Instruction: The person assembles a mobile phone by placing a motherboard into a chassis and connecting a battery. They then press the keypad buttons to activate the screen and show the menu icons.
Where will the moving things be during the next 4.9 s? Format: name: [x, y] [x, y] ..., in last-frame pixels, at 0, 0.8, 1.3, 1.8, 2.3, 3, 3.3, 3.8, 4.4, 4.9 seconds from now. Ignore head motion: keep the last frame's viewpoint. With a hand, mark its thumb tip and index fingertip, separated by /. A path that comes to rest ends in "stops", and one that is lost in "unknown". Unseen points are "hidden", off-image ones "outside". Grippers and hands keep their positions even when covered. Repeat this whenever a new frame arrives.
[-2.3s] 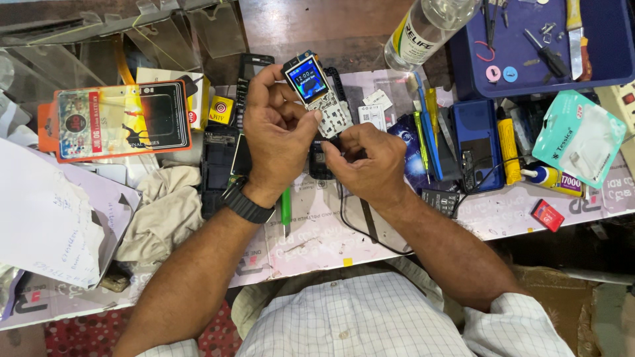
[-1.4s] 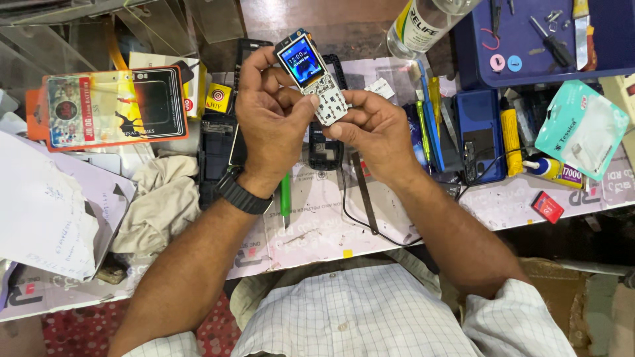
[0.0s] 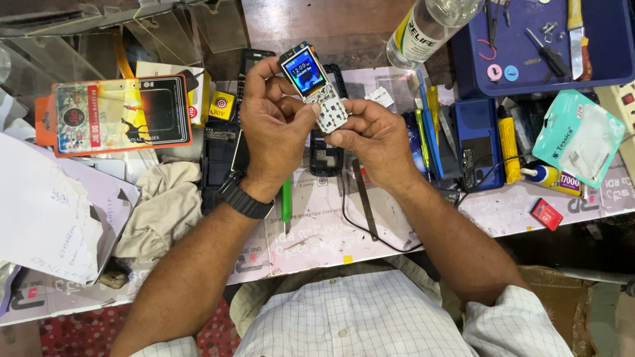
right hand: [335, 135]/[334, 107] [334, 136]/[334, 109] [333, 137]/[333, 109] [333, 141]/[339, 105] [330, 140]/[335, 98] [332, 141]/[335, 101] [330, 143]/[338, 101] [327, 142]/[343, 99] [327, 142]/[348, 130] [337, 138]/[353, 132]

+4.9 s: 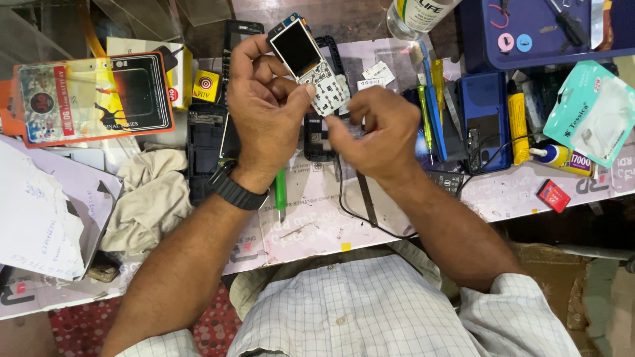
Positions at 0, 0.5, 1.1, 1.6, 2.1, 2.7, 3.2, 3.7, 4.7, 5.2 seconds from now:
phone motherboard with screen: [307, 65] [327, 82] [331, 86] [334, 86] [335, 88] [335, 89] [338, 91] [339, 94] [345, 93] [346, 92]
black charging cable: [345, 209] [338, 218] [338, 220] [338, 223] [338, 224] [338, 225] stops
left hand: [309, 84]/[279, 38] [324, 100]/[297, 42] [326, 103]/[302, 46] [328, 105]/[307, 47] [329, 106]/[308, 50] [332, 106]/[309, 51] [340, 105]/[313, 51] [342, 106]/[315, 53] [334, 108]/[330, 68] [329, 104]/[342, 73]
right hand: [334, 115]/[351, 108] [350, 105]/[343, 95] [352, 107]/[345, 101] [352, 105]/[347, 102] [352, 106]/[349, 105] [350, 107]/[350, 105] [346, 109]/[345, 100] [348, 107]/[346, 104] [354, 108]/[352, 108] [355, 104]/[351, 103]

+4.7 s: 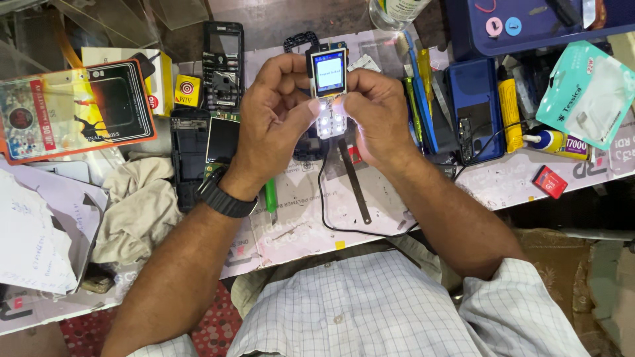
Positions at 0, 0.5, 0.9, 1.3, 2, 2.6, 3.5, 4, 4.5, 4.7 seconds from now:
phone motherboard with screen: [328, 90] [329, 88] [324, 87] [317, 84] [301, 89] [308, 81] [317, 75] [313, 83] stops
left hand: [318, 106]/[311, 65] [311, 102]/[324, 69] [318, 122]/[348, 56] [302, 82]/[341, 37] [257, 51]/[315, 31] [294, 65]/[303, 10] [312, 95]/[314, 65] [302, 104]/[311, 73] [306, 101]/[306, 69] [307, 100]/[306, 69]
right hand: [340, 105]/[338, 104] [340, 101]/[336, 100] [337, 93]/[333, 94] [330, 90]/[325, 94] [314, 98]/[301, 84] [320, 86]/[319, 90] [328, 82]/[330, 93] [324, 89]/[326, 96] [321, 91]/[320, 95] [320, 92]/[318, 96]

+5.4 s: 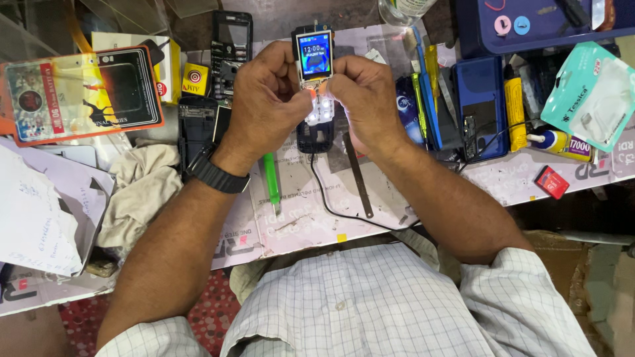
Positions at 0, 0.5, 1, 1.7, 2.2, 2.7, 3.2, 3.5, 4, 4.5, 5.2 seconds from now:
phone motherboard with screen: [316, 76] [313, 75] [292, 59] [277, 51] [276, 54] [281, 55] [274, 52] [276, 54] [274, 46] [278, 47] [281, 47]
black charging cable: [330, 211] [329, 209] [333, 201] [339, 195] stops
left hand: [311, 89]/[310, 70] [313, 87]/[310, 67] [294, 72]/[285, 57] [279, 60]/[264, 52] [280, 65]/[266, 62] [284, 67]/[270, 58] [279, 66]/[263, 61] [281, 67]/[266, 61] [283, 63]/[266, 57] [286, 65]/[270, 49] [286, 67]/[272, 50]
right hand: [326, 85]/[323, 89] [323, 84]/[321, 86] [332, 79]/[341, 62] [300, 112]/[313, 99] [306, 106]/[315, 102] [312, 105]/[320, 104] [308, 108]/[319, 101] [307, 110]/[319, 103] [305, 110]/[320, 95] [317, 102]/[312, 102] [316, 102]/[309, 115]

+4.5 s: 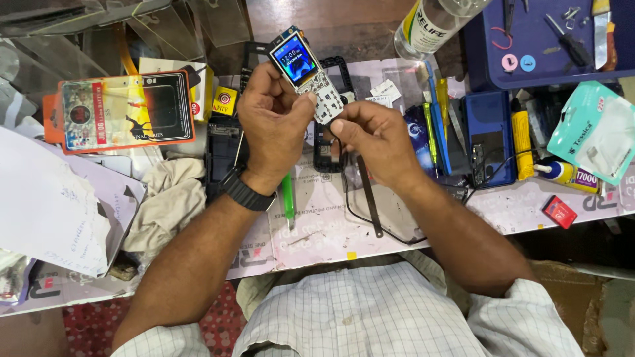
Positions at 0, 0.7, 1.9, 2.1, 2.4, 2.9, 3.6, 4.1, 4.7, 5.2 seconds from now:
phone motherboard with screen: [307, 75] [309, 76] [316, 80] [316, 81] [317, 82] [319, 80] [322, 82] [323, 83] [323, 83] [315, 79]
left hand: [312, 92]/[299, 77] [312, 93]/[300, 78] [318, 96]/[311, 81] [319, 97]/[311, 82] [320, 98]/[310, 87] [323, 98]/[311, 86] [325, 98]/[311, 91] [326, 99]/[317, 85] [326, 101]/[316, 87] [316, 98]/[307, 87]
right hand: [338, 126]/[333, 126] [336, 126]/[329, 137] [363, 101]/[351, 99] [360, 103]/[348, 100] [358, 104]/[346, 102] stops

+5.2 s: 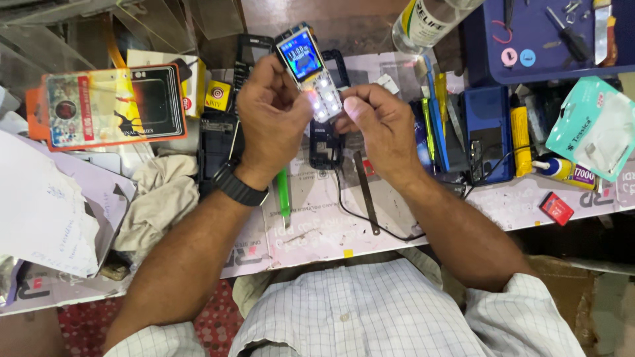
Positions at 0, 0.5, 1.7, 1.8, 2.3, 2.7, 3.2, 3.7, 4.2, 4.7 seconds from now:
phone motherboard with screen: [309, 72] [291, 65] [296, 67] [298, 67] [299, 68] [299, 68] [299, 69] [298, 69] [289, 67] [282, 62]
left hand: [310, 92]/[301, 80] [298, 81]/[285, 69] [300, 84]/[288, 69] [301, 86]/[290, 69] [302, 86]/[291, 69] [302, 84]/[291, 67] [304, 85]/[292, 69] [302, 86]/[291, 68] [294, 77]/[281, 76] [281, 76]/[274, 69]
right hand: [350, 101]/[339, 99] [316, 136]/[332, 116] [321, 122]/[332, 113] [321, 122]/[332, 113] [321, 124]/[332, 115] [320, 124]/[331, 115] [320, 124]/[333, 117] [321, 123]/[332, 117] [330, 121]/[336, 116] [327, 122]/[321, 111]

